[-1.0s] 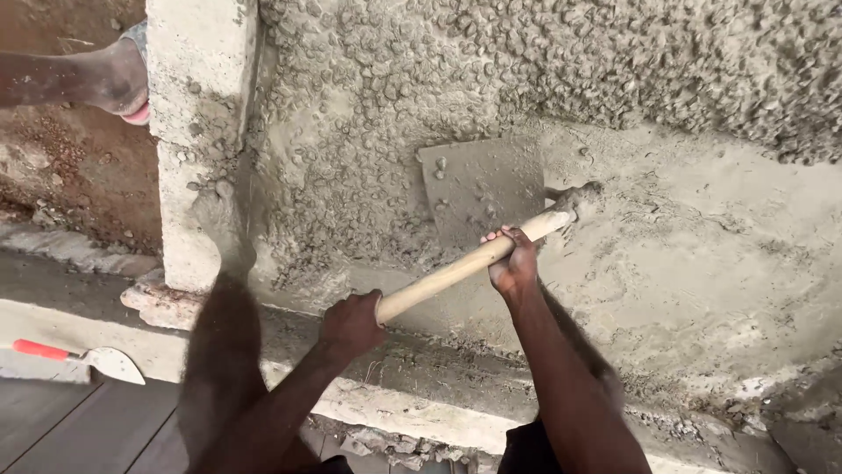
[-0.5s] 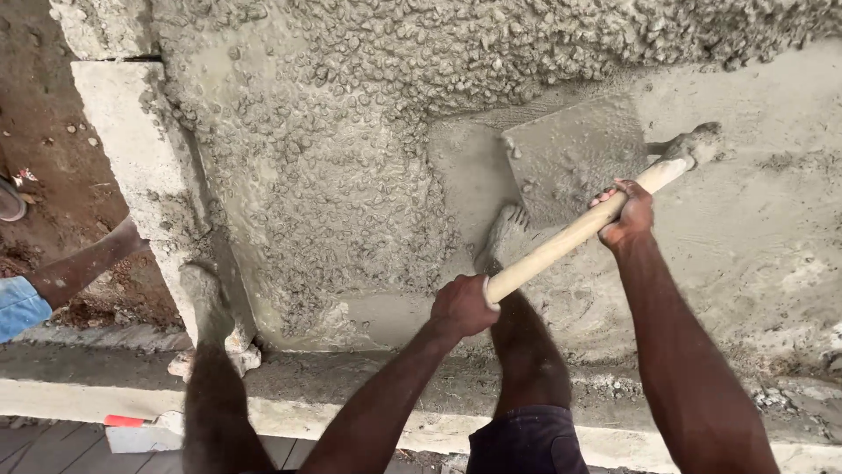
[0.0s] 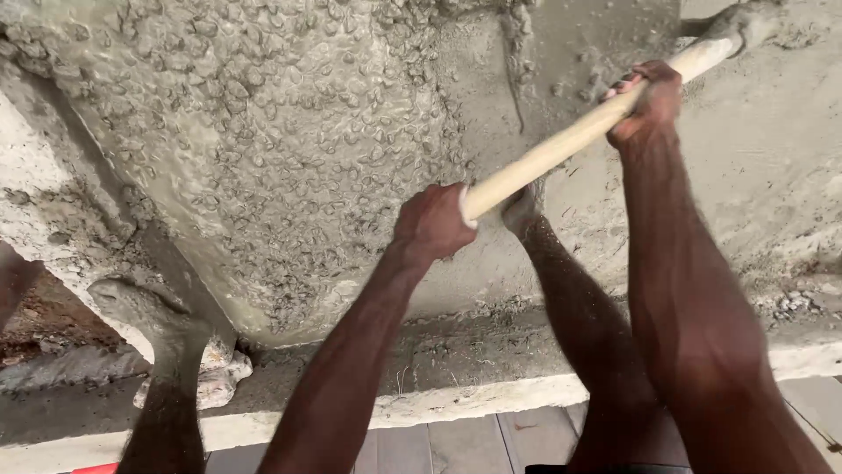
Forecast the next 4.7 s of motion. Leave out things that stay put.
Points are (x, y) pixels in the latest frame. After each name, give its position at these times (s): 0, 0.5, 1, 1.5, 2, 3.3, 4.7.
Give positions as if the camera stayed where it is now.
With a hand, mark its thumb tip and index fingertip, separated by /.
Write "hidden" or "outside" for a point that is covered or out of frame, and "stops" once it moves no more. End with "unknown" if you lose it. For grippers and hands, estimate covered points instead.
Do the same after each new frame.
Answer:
wooden-handled metal hoe: (599, 121) (349, 250) (73, 350) (235, 283) (535, 130) (172, 285) outside
left hand: (488, 225)/(464, 202) (292, 391)/(278, 372) outside (100, 378)/(105, 340) (361, 198)/(364, 166) (40, 358)/(42, 325) outside
right hand: (644, 62)/(641, 69) (369, 182)/(370, 188) (6, 339)/(21, 327) (229, 246)/(231, 235) (620, 71)/(610, 75) (94, 292)/(94, 288) outside

